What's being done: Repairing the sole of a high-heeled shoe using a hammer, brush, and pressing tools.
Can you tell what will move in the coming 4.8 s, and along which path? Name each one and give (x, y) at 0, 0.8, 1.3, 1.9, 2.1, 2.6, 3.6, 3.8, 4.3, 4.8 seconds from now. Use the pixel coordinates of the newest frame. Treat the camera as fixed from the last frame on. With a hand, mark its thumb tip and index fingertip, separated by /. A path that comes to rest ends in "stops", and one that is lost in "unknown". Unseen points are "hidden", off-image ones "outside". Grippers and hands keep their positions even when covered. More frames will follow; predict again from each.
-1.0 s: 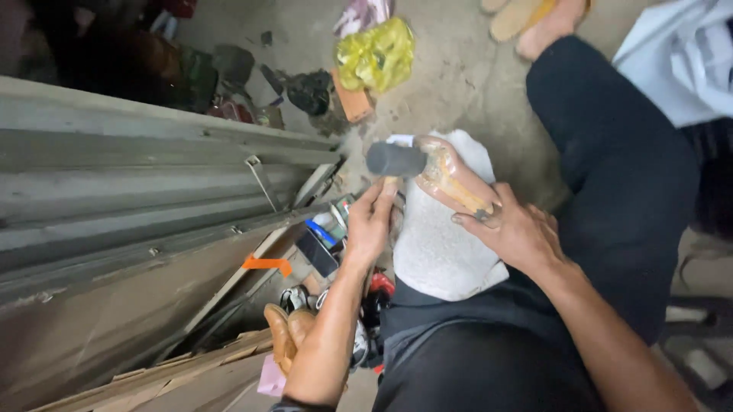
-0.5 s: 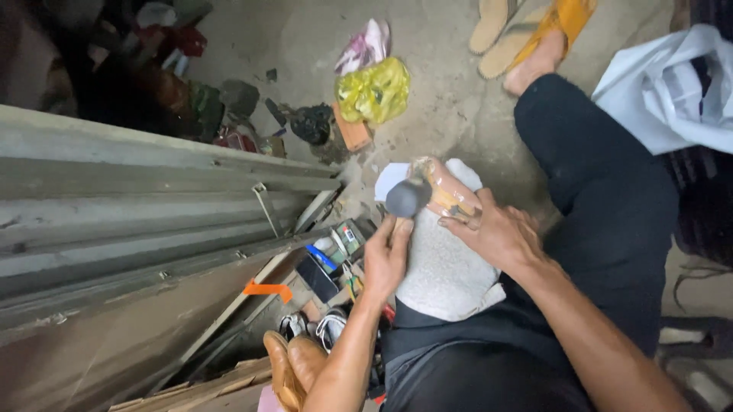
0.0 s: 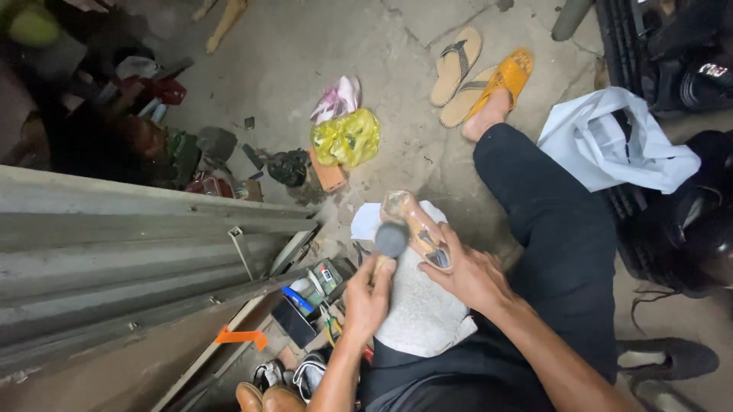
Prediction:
black rubber mallet with wooden handle: (389, 245) (392, 247) (391, 257) (388, 257) (389, 247) (403, 238) (385, 242) (385, 235) (378, 239) (369, 239)
beige high-heeled shoe: (417, 229) (414, 219) (410, 219) (412, 239) (415, 238) (417, 241) (427, 252) (432, 259) (437, 261) (422, 262)
left hand: (390, 261)/(391, 251) (389, 263)/(396, 257) (393, 269)/(397, 277) (379, 275)/(382, 256) (378, 265)/(384, 255) (395, 254)/(402, 254) (379, 264)/(387, 276) (379, 256)/(389, 258) (377, 262)/(382, 256) (367, 260)/(378, 256)
right hand: (423, 271)/(443, 225) (416, 262)/(437, 222) (420, 267)/(437, 220) (432, 273)/(430, 224) (430, 274)/(434, 228) (424, 268)/(433, 231) (456, 287)/(459, 247) (460, 293)/(460, 249) (462, 297)/(465, 251) (438, 302)/(442, 251)

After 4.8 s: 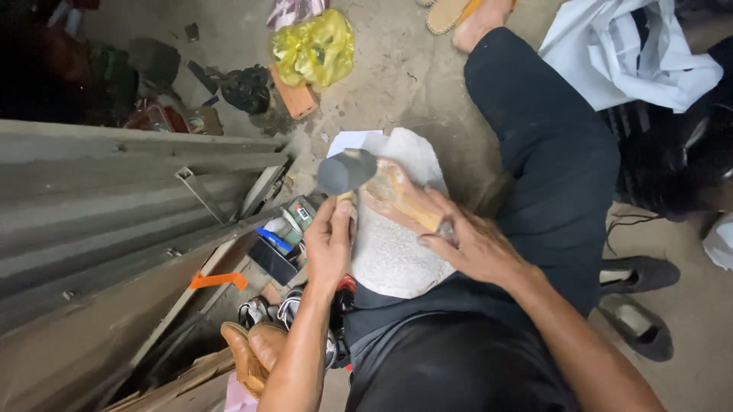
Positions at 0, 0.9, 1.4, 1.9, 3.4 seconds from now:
black rubber mallet with wooden handle: (346, 179) (386, 214) (365, 199) (355, 245) hidden
beige high-heeled shoe: (407, 203) (423, 197) (435, 189) (406, 205) (372, 218)
left hand: (344, 203)/(356, 198) (369, 239)/(375, 221) (357, 225)/(363, 230) (356, 273)/(356, 270) (381, 262)/(377, 263)
right hand: (424, 245)/(428, 189) (457, 198)/(435, 234) (468, 199)/(452, 234) (437, 231)/(429, 258) (390, 216)/(401, 249)

